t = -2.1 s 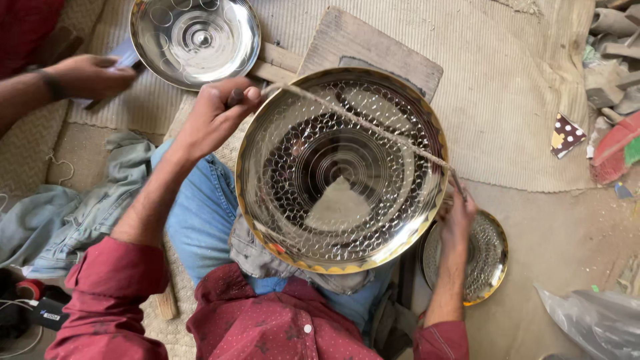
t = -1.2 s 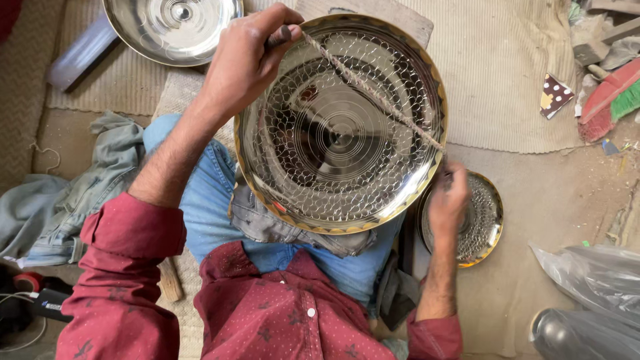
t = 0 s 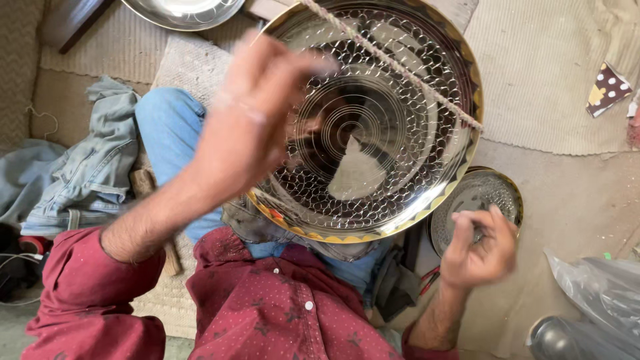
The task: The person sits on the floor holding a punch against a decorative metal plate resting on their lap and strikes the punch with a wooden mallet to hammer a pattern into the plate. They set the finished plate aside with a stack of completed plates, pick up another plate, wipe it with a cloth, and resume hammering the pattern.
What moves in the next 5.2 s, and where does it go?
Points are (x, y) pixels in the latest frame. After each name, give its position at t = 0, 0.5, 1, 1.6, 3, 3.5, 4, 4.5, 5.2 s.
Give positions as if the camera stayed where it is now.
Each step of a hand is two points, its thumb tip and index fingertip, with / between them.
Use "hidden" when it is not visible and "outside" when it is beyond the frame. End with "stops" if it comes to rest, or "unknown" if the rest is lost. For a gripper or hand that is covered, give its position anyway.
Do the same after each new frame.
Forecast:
metal punch with red band: (318, 68) (343, 115) (326, 111) (370, 134) (392, 184) (387, 178) (352, 146) (328, 148) (352, 144)
dark wooden mallet: (412, 248) (412, 248) (412, 248) (447, 243) (431, 225) (447, 211) (474, 129) (418, 146) (427, 142)
left hand: (273, 94)/(315, 73) (345, 141)/(351, 91) (327, 136)/(333, 92) (367, 159)/(384, 111) (369, 193)/(417, 184) (360, 184)/(415, 175) (343, 157)/(356, 125) (343, 155)/(337, 119) (349, 154)/(354, 124)
right hand: (468, 213)/(497, 205) (392, 242)/(402, 229) (404, 260)/(416, 258) (443, 258)/(449, 236) (416, 249)/(459, 238) (424, 242)/(474, 212) (470, 192)/(520, 135) (482, 198)/(450, 129) (474, 193)/(473, 131)

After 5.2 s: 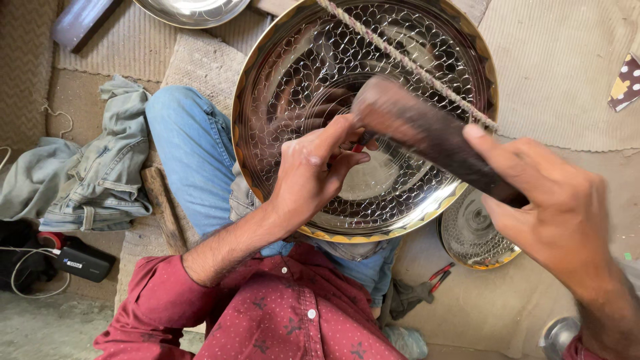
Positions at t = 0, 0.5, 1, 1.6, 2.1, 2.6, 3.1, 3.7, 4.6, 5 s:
metal punch with red band: (361, 142) (384, 152) (398, 194) (412, 162) (402, 194) (405, 156) (362, 129) (342, 127) (387, 149) (400, 170)
dark wooden mallet: (438, 140) (514, 145) (453, 228) (452, 274) (511, 298) (456, 181) (461, 114) (501, 87) (581, 186) (454, 193)
left hand: (357, 151)/(363, 121) (379, 163)/(401, 131) (368, 188)/(418, 190) (393, 177)/(438, 157) (378, 194)/(429, 209) (369, 160)/(422, 138) (359, 145)/(363, 112) (355, 141)/(341, 113) (378, 162)/(402, 131) (375, 170)/(425, 161)
right hand: (487, 192)/(487, 128) (478, 202)/(527, 155) (420, 248)/(473, 235) (392, 243)/(425, 240) (431, 259)/(490, 279) (455, 221)/(509, 191) (496, 184)/(515, 110) (520, 150)/(562, 85) (511, 204)/(562, 181) (451, 226)/(486, 200)

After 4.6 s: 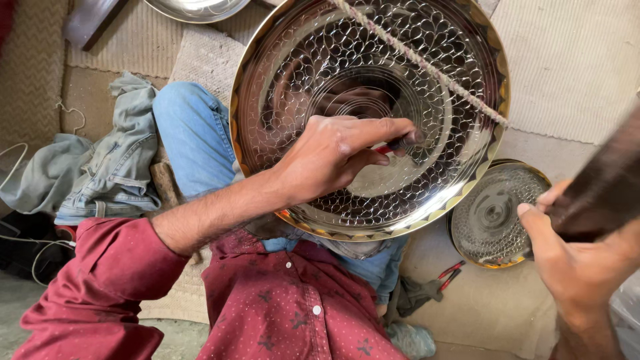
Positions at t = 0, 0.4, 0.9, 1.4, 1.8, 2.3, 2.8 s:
metal punch with red band: (394, 145) (407, 167) (413, 158) (349, 121) (381, 131) (408, 180) (403, 155)
dark wooden mallet: (603, 185) (465, 191) (483, 213) (575, 99) (474, 146) (544, 257) (477, 184)
left hand: (385, 159)/(410, 126) (382, 166)/(434, 158) (405, 151)/(444, 148) (355, 138)/(346, 104) (378, 143)/(391, 107) (383, 183)/(440, 177) (361, 164)/(426, 139)
right hand: (526, 203)/(582, 179) (462, 225)/(499, 198) (438, 240)/(494, 214) (500, 172)/(561, 114) (514, 204)/(523, 137) (457, 243)/(538, 241) (461, 226)/(533, 184)

